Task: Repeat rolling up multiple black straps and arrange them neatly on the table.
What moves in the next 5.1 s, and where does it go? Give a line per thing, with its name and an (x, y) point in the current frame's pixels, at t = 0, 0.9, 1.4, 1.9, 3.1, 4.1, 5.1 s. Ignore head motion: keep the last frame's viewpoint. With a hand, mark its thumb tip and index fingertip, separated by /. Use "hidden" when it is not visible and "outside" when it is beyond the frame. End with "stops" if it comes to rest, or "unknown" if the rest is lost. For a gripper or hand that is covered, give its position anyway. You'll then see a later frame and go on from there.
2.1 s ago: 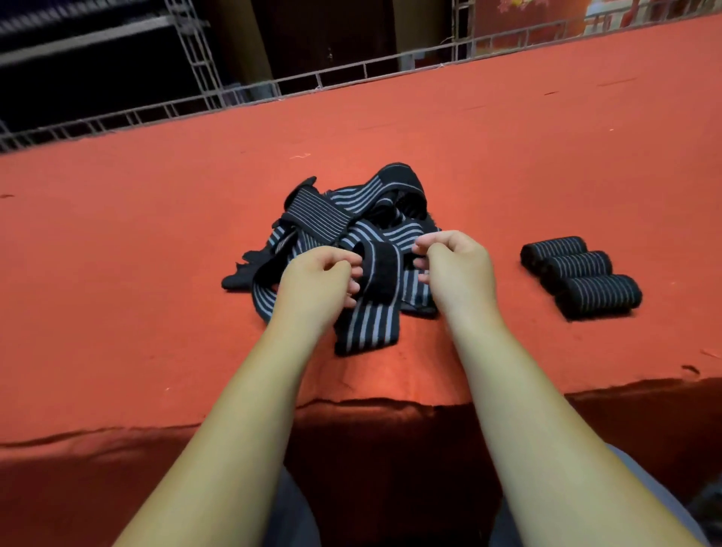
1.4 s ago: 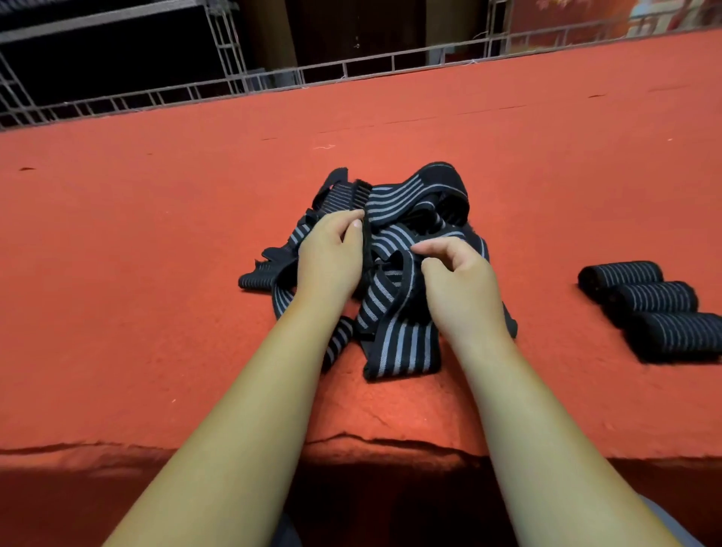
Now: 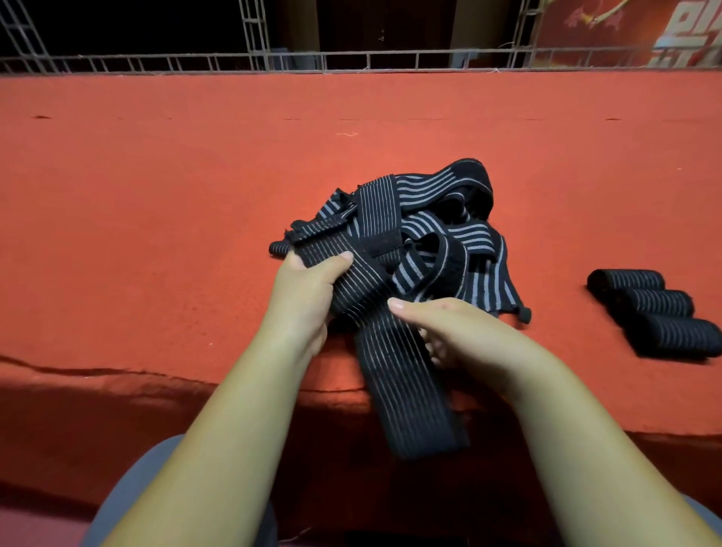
black strap with thin pinstripes: (381, 327) (390, 337) (405, 341) (406, 342) (375, 339) (370, 331) (344, 332)
left hand: (348, 260)/(344, 245) (374, 276)/(367, 277) (314, 278)/(319, 253) (335, 293)/(327, 256) (248, 240)/(255, 227) (331, 261)/(337, 263) (309, 255)/(289, 220)
right hand: (385, 307)/(385, 351) (387, 319)/(380, 326) (417, 271)/(406, 285) (415, 275)/(409, 295) (377, 275)/(368, 290) (367, 268)/(354, 272) (338, 316)/(337, 327)

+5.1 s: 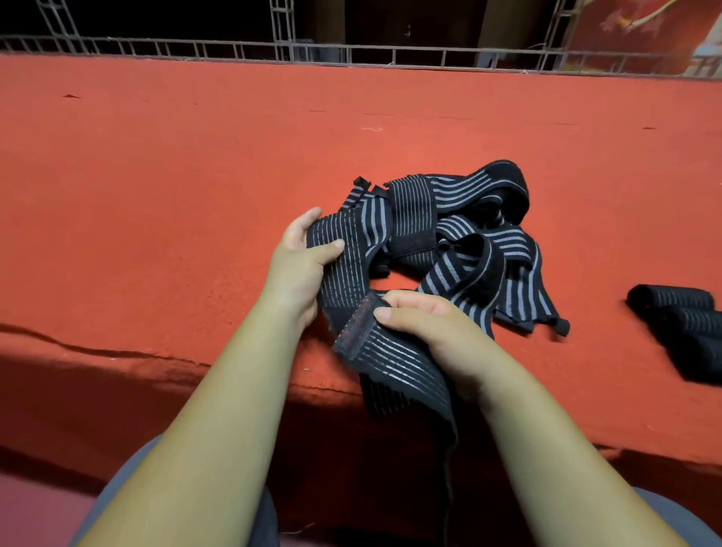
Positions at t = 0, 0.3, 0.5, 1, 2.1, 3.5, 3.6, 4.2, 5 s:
black strap with thin pinstripes: (378, 333) (371, 341) (386, 335) (439, 361) (515, 393) (495, 385) (484, 407) (450, 379) (473, 366)
left hand: (341, 250)/(323, 212) (355, 245)/(343, 200) (376, 252)/(368, 207) (407, 203)/(443, 251) (504, 294)/(545, 289) (439, 231)/(502, 255) (428, 232)/(493, 254) (410, 228)/(435, 248) (459, 256)/(467, 270)
right hand: (375, 315)/(373, 327) (440, 281)/(394, 270) (443, 260)/(403, 238) (477, 264)/(429, 244) (548, 323)/(525, 309) (492, 395)/(455, 404) (484, 410)/(430, 409) (455, 434)/(398, 410) (494, 309)/(457, 316)

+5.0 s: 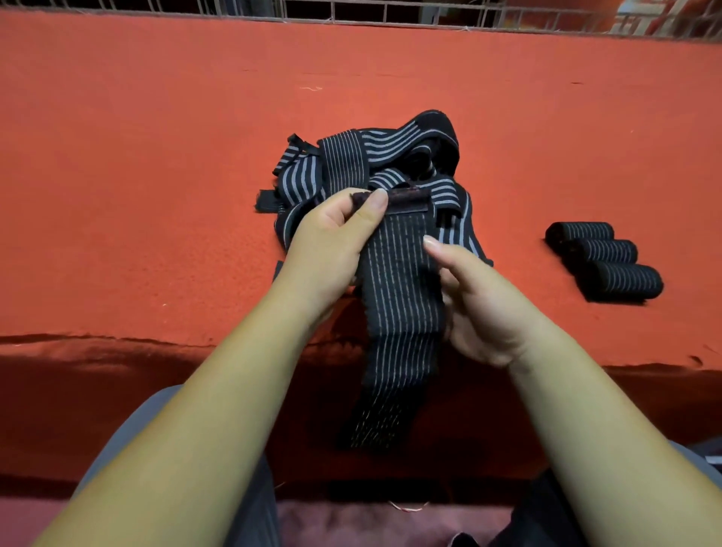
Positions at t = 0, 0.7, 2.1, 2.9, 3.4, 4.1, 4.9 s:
black strap with thin pinstripes: (399, 305) (408, 315) (408, 307) (417, 304) (416, 306) (421, 304) (425, 299)
left hand: (380, 199)/(389, 214) (407, 237)/(422, 231) (399, 236)/(407, 227) (411, 224)/(415, 233) (413, 251)/(409, 224) (426, 232)/(417, 239) (420, 249)/(422, 218)
right hand: (413, 247)/(382, 259) (440, 253)/(433, 235) (451, 240)/(430, 236) (440, 243)/(437, 234) (441, 247)/(438, 235) (457, 237)/(439, 226) (460, 237)/(461, 219)

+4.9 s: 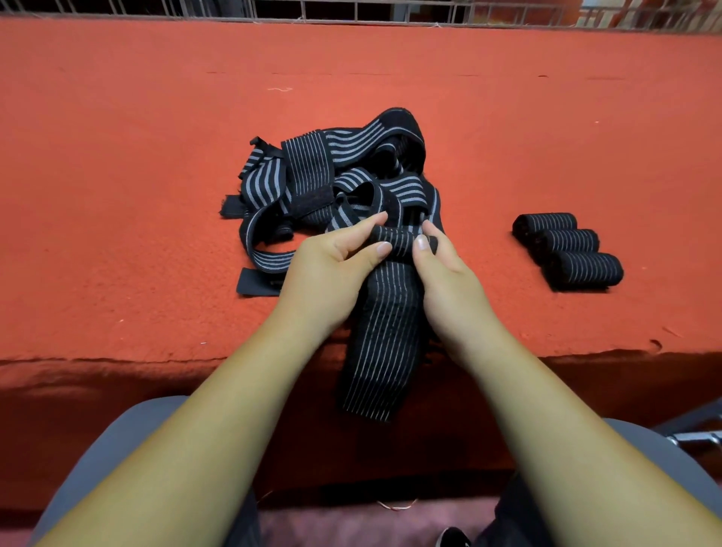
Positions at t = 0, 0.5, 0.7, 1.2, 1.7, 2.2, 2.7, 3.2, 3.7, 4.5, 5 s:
black strap with thin pinstripes: (389, 299) (391, 294) (389, 295) (388, 294) (392, 288) (397, 285) (399, 286) (406, 280) (408, 275) (437, 258) (498, 250)
left hand: (381, 249)/(382, 217) (369, 216)/(390, 225) (374, 220)/(391, 222) (383, 252)/(382, 213) (396, 222)/(397, 222) (387, 251)/(396, 216) (397, 237)/(401, 222) (401, 245)/(397, 237) (411, 246)/(404, 236) (442, 254)/(440, 233) (514, 272)/(501, 245)
right hand: (420, 234)/(423, 216) (412, 235)/(422, 199) (406, 231)/(433, 189) (427, 221)/(420, 216) (424, 236)/(413, 222) (422, 224)/(398, 231) (426, 224)/(421, 217) (434, 232)/(415, 229) (440, 228)/(417, 231) (473, 232)/(451, 235) (562, 248)/(543, 225)

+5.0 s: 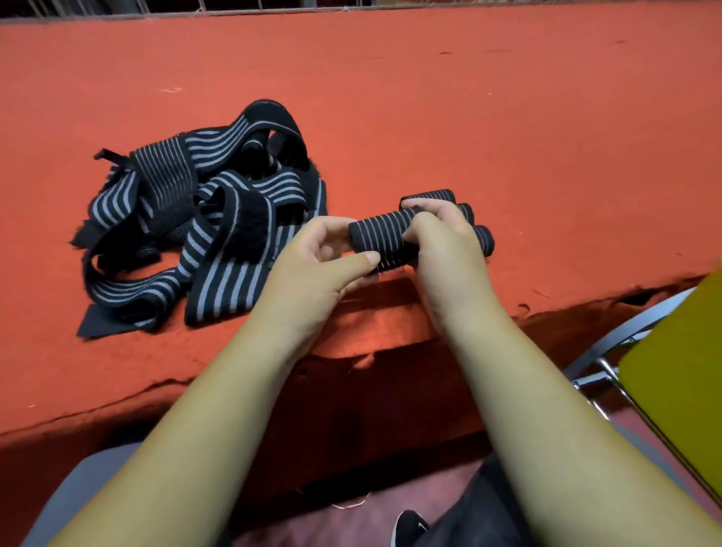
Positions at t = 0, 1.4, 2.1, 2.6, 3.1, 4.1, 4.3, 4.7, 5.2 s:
black strap with thin pinstripes: (384, 237) (465, 262) (476, 269) stops
black strap with thin pinstripes: (166, 186) (166, 186) (166, 186) (166, 186) (166, 186) (166, 186) (171, 186) (137, 198) (145, 203)
left hand: (374, 262)/(362, 235) (448, 280)/(435, 258) (208, 246)/(237, 229) (137, 250)/(178, 225) (159, 265)/(197, 243) (183, 247)/(148, 216) (171, 241)/(147, 209) (65, 217)/(34, 190) (58, 206)/(37, 179)
right hand: (410, 231)/(398, 208) (507, 266)/(506, 248) (284, 227)/(269, 217) (208, 220)/(192, 204) (199, 250)/(177, 216) (183, 237)/(187, 225) (186, 239)/(177, 217) (208, 241)/(199, 218) (184, 260)/(209, 237)

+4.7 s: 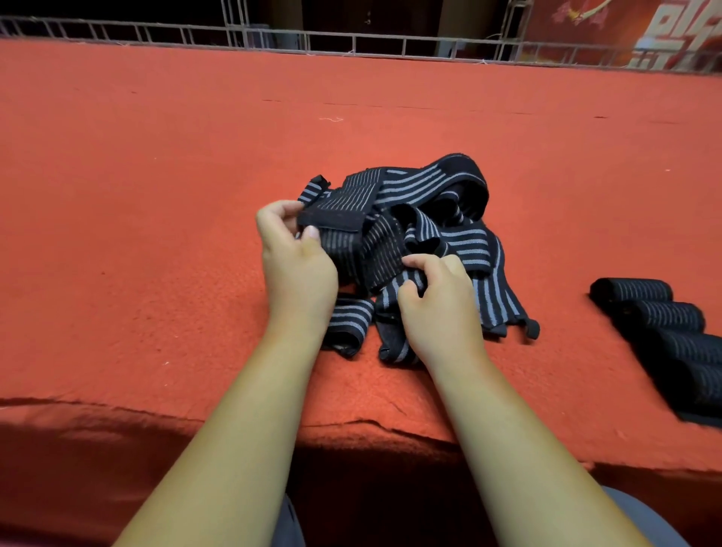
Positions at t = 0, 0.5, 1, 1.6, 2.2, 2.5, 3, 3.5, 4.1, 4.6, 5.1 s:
black strap with thin pinstripes: (352, 226) (359, 232) (362, 249) (370, 254) (377, 267) (388, 267) (372, 273) (358, 285) (329, 293) (319, 299) (326, 301)
left hand: (308, 235)/(298, 209) (318, 228)/(312, 203) (306, 251)/(308, 218) (345, 277)/(337, 252) (317, 250)/(324, 237) (379, 310)/(338, 263) (322, 346)/(333, 279) (305, 301)/(307, 277) (298, 377)/(316, 296) (271, 419)/(318, 316) (310, 338)/(320, 323)
right hand: (410, 282)/(404, 256) (385, 294)/(404, 275) (389, 303)/(402, 232) (390, 280)/(394, 281) (446, 247)/(442, 282) (467, 252)/(445, 258) (422, 292)/(428, 323) (397, 306)/(403, 326) (376, 304)/(389, 324) (377, 303)/(399, 326) (381, 299)/(398, 325)

